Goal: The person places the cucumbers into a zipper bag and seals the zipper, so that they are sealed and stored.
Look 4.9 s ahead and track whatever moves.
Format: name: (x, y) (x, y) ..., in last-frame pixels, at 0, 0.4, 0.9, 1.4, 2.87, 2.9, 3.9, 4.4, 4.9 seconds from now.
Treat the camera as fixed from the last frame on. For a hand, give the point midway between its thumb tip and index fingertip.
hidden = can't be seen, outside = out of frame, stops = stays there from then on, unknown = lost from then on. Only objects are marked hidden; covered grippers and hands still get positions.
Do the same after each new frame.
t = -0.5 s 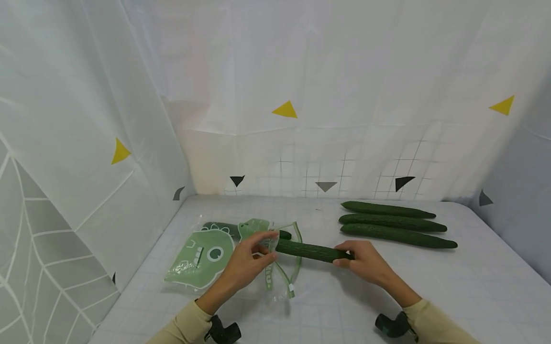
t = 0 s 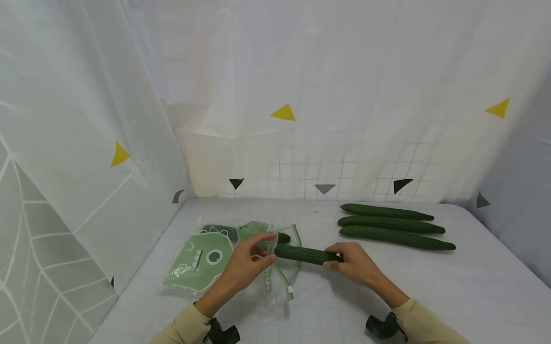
long green cucumber: (296, 253) (290, 252) (287, 249) (285, 253) (284, 255) (284, 255) (278, 251) stops
right hand: (328, 259) (321, 258) (315, 256) (307, 257) (305, 261) (304, 261) (284, 253) (280, 253) (286, 255)

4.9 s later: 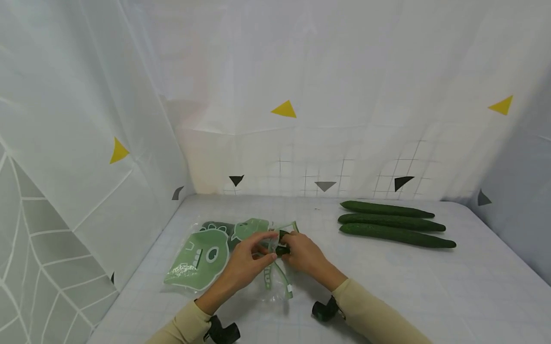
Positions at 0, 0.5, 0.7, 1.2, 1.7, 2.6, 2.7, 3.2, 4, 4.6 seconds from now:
right hand: (286, 253) (289, 248) (294, 248) (321, 244) (362, 235) (413, 228) (418, 229) (432, 235) (435, 243) (436, 244)

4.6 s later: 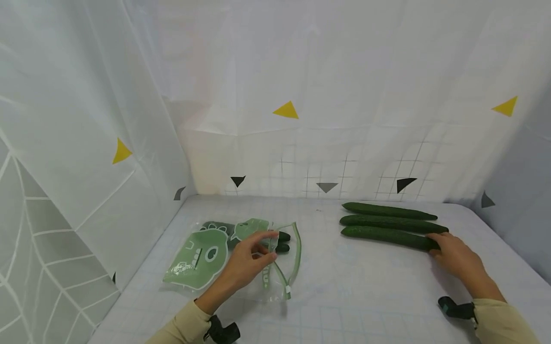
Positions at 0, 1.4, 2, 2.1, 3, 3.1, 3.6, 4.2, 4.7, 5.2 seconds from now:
long green cucumber: (399, 237) (388, 234) (378, 236) (375, 236) (360, 240) (358, 240) (352, 242) (331, 248) (317, 250) (304, 253)
right hand: (439, 247) (431, 245) (419, 247) (417, 248) (402, 250) (400, 250) (394, 252) (378, 257) (362, 259) (349, 262)

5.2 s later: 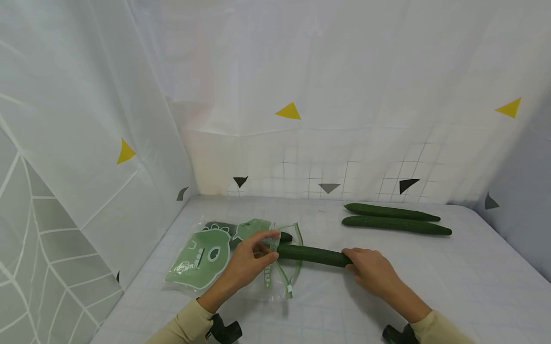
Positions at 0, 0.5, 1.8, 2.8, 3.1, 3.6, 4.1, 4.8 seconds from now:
long green cucumber: (306, 253) (300, 259) (291, 258) (283, 260) stops
right hand: (351, 263) (345, 268) (327, 266) (292, 263) (287, 262) (285, 264) (283, 261) (329, 243)

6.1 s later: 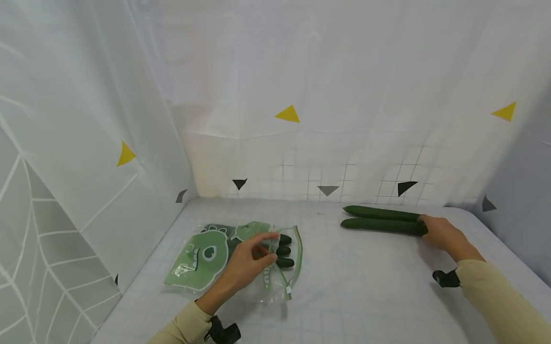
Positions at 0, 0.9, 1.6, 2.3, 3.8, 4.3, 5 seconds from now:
long green cucumber: (394, 226) (391, 226) (366, 218) (358, 223) (343, 241) (329, 247) (311, 251)
right hand: (430, 231) (427, 235) (404, 231) (396, 234) (381, 251) (366, 254) (348, 258)

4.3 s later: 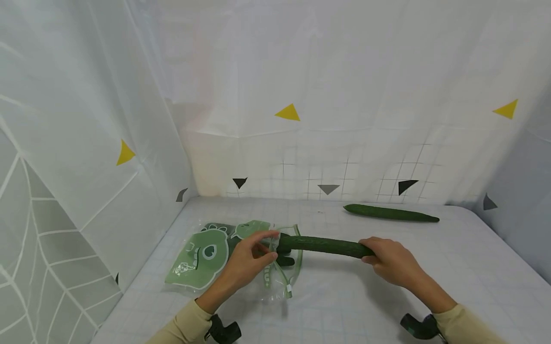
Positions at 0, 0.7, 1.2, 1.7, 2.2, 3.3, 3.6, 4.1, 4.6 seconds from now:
long green cucumber: (329, 246) (311, 250) (303, 254) (297, 262) (293, 270) (303, 272) (299, 271) (289, 261) (286, 261)
right hand: (366, 253) (349, 256) (342, 261) (337, 268) (332, 274) (339, 276) (334, 274) (317, 267) (303, 267)

